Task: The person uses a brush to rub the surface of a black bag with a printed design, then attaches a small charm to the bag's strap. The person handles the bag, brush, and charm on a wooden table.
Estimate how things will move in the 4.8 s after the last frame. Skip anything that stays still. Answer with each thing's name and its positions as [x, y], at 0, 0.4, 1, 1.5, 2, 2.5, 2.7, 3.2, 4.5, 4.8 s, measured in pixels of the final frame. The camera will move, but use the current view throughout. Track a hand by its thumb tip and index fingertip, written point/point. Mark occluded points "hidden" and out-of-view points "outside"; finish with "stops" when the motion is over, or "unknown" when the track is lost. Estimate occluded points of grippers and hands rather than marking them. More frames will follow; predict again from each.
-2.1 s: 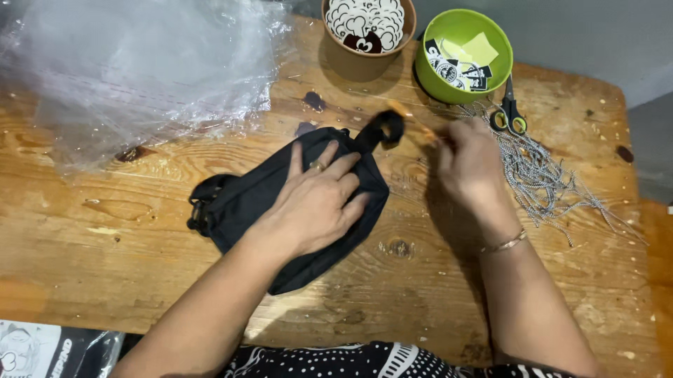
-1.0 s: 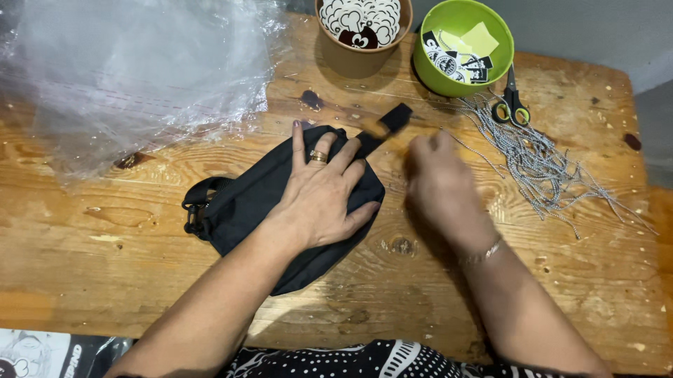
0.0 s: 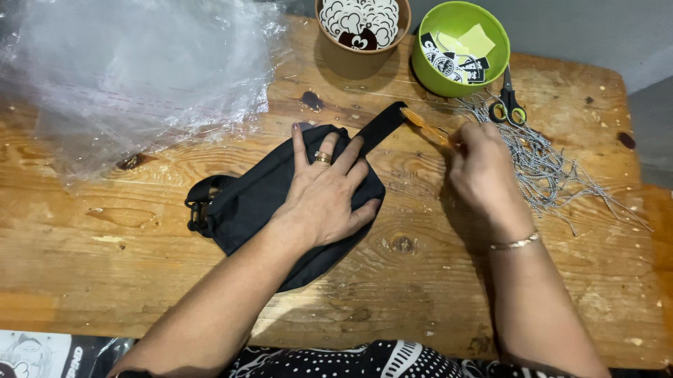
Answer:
black bag with white printed patch: [294, 207] [295, 206] [294, 206] [298, 213] [299, 213] [315, 228] [322, 238] [378, 139] [354, 173] [357, 170]
orange toothbrush: [436, 135] [452, 128] [417, 148] [458, 154] [406, 141] [347, 126] [341, 133] [477, 137] [376, 125] [353, 159]
left hand: [375, 207]/[361, 168] [374, 206]/[361, 166] [374, 205]/[362, 166] [363, 181]/[360, 174] [355, 189]/[337, 146] [324, 185]/[312, 133] [327, 183]/[318, 141] [288, 156]/[296, 140] [341, 212]/[286, 135] [347, 204]/[301, 151]
right hand: [455, 153]/[453, 145] [468, 147]/[467, 139] [440, 166]/[437, 155] [474, 168]/[475, 168] [443, 174]/[442, 156] [347, 165]/[346, 113] [354, 176]/[356, 169] [444, 139]/[466, 134] [398, 143]/[385, 130] [380, 183]/[363, 163]

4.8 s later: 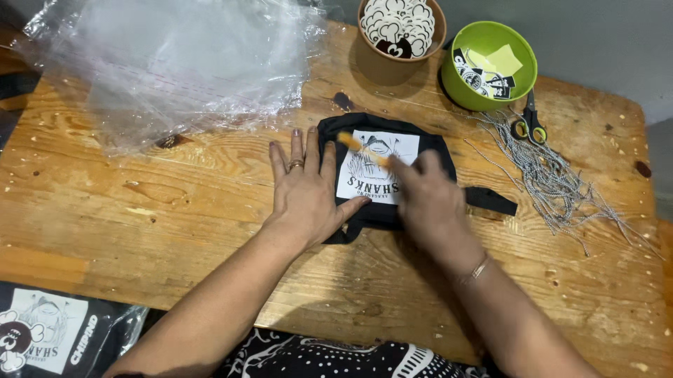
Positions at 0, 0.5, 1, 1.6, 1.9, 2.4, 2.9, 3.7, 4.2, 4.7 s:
black bag with white printed patch: [383, 170] [375, 177] [372, 176] [368, 175] [372, 176] [370, 180] [370, 179] [372, 182] [367, 183] [357, 179]
orange toothbrush: [379, 160] [424, 161] [415, 152] [415, 156] [452, 138] [413, 121] [430, 113] [421, 215] [449, 202] [441, 160]
left hand: [370, 201]/[330, 147] [375, 200]/[363, 149] [401, 191]/[381, 138] [396, 193]/[377, 143] [397, 194]/[376, 143] [398, 193]/[377, 144] [397, 196]/[376, 144] [401, 224]/[376, 131] [390, 226]/[378, 140] [376, 225]/[369, 135]
right hand: [403, 185]/[388, 165] [449, 182]/[438, 168] [439, 170]/[425, 157] [440, 175]/[426, 163] [465, 159]/[459, 144] [418, 148]/[420, 137] [422, 143]/[424, 139] [450, 222]/[436, 213] [483, 211]/[465, 202] [477, 171]/[456, 157]

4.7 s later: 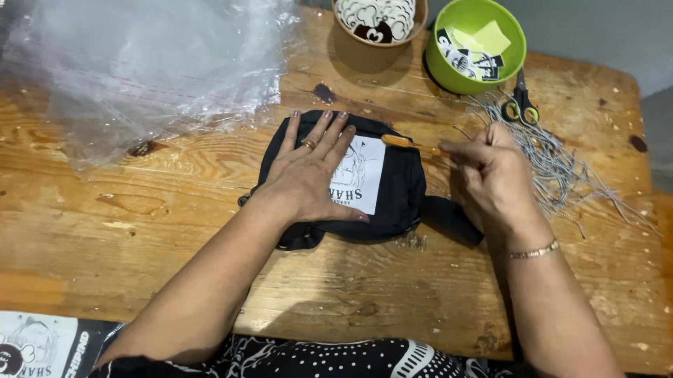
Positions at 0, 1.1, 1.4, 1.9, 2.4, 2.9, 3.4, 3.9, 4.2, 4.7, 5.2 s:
black bag with white printed patch: [343, 175] [344, 161] [345, 163] [346, 162] [345, 162] [356, 177] [360, 184] [361, 184] [362, 186] [367, 182] [369, 179]
orange toothbrush: [429, 149] [358, 196] [410, 200] [371, 198] [365, 180] [373, 142] [386, 119] [378, 137] [431, 127] [444, 128] [368, 211]
left hand: [365, 222]/[352, 128] [339, 130]/[342, 106] [338, 131]/[343, 108] [333, 127]/[341, 101] [325, 122]/[302, 80] [311, 120]/[320, 112] [313, 123]/[322, 124] [322, 120]/[317, 128] [329, 130]/[321, 122] [321, 129]/[320, 126] [322, 131]/[315, 133]
right hand: [466, 159]/[445, 146] [379, 206]/[358, 189] [446, 204]/[428, 196] [416, 209]/[385, 197] [401, 192]/[380, 177] [407, 147]/[387, 137] [424, 129]/[400, 123] [406, 146]/[395, 140] [470, 146]/[439, 125] [464, 141]/[458, 126] [400, 213]/[377, 201]

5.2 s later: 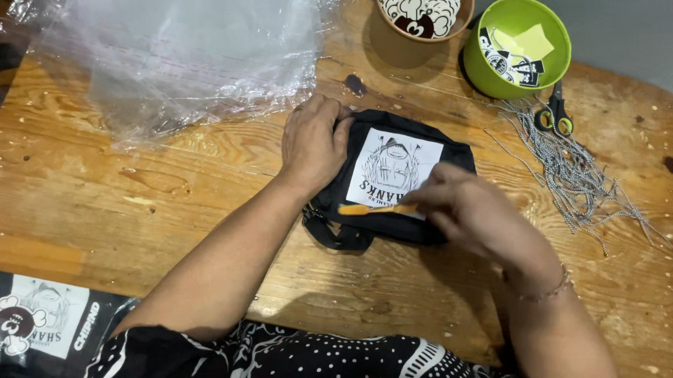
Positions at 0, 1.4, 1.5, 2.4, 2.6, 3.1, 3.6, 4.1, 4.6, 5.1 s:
black bag with white printed patch: [393, 176] [393, 170] [395, 168] [388, 169] [387, 170] [387, 167] [394, 162] stops
orange toothbrush: [391, 209] [460, 230] [508, 228] [535, 158] [451, 148] [479, 165] [401, 231] [460, 193] [559, 163] [511, 160]
left hand: [350, 123]/[343, 124] [335, 127]/[345, 115] [333, 127]/[344, 114] [407, 193]/[389, 135] [408, 194]/[385, 134] [400, 166]/[377, 131] [377, 135]/[373, 111] [395, 143]/[380, 121] [402, 215]/[394, 181] [415, 192]/[393, 189]
right hand: [424, 213]/[401, 200] [492, 245]/[478, 233] [560, 243]/[527, 230] [524, 173]/[541, 159] [475, 175]/[458, 157] [480, 202]/[481, 181] [415, 249]/[408, 231] [482, 228]/[463, 200] [561, 200]/[566, 168] [516, 185]/[521, 167]

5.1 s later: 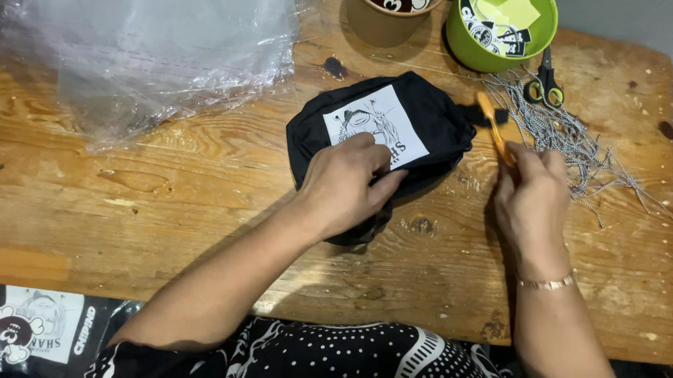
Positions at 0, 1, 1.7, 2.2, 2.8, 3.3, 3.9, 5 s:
orange toothbrush: [497, 136] [501, 122] stops
left hand: [400, 175]/[378, 174] [397, 166]/[388, 176] [395, 177]/[389, 183] [402, 175]/[395, 183] [395, 190]/[385, 180] [399, 193]/[391, 187] [402, 199]/[393, 190] [393, 186]/[390, 183]
right hand: [505, 162]/[510, 143] [379, 270]/[393, 203] [407, 188]/[400, 181] [416, 176]/[415, 170] [416, 187]/[431, 169] [401, 198]/[397, 193] [424, 187]/[421, 183] [423, 202]/[422, 196]

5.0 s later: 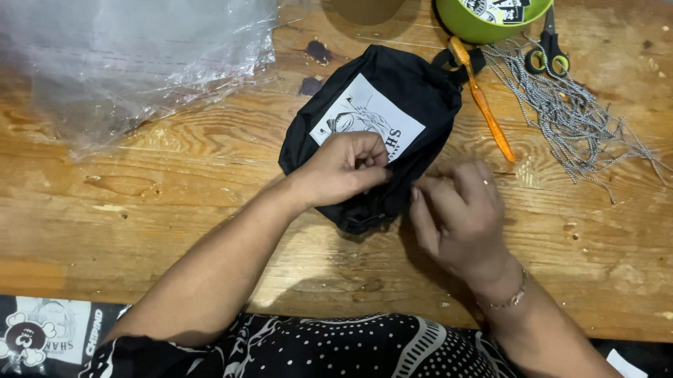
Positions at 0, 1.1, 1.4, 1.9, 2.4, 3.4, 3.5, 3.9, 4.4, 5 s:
black bag with white printed patch: [370, 130] [366, 115] [367, 115] [365, 109] [365, 104] [365, 102] [365, 102] [366, 101] [369, 106] [372, 116]
left hand: [388, 173]/[384, 170] [384, 193]/[383, 172] [370, 222]/[379, 186] [374, 217]/[383, 174] [390, 192]/[393, 173] [397, 168]/[395, 171] [397, 188]/[393, 172] [400, 186]/[387, 175] [397, 199]/[395, 190] [404, 173]/[396, 138]
right hand: [416, 190]/[415, 183] [381, 206]/[388, 203] [381, 214]/[386, 212] [390, 201]/[392, 197] [395, 200]/[403, 191] [394, 183]/[400, 167] [396, 181]/[401, 170] [409, 174]/[411, 171] [425, 146]/[429, 142] [437, 154]/[436, 146]

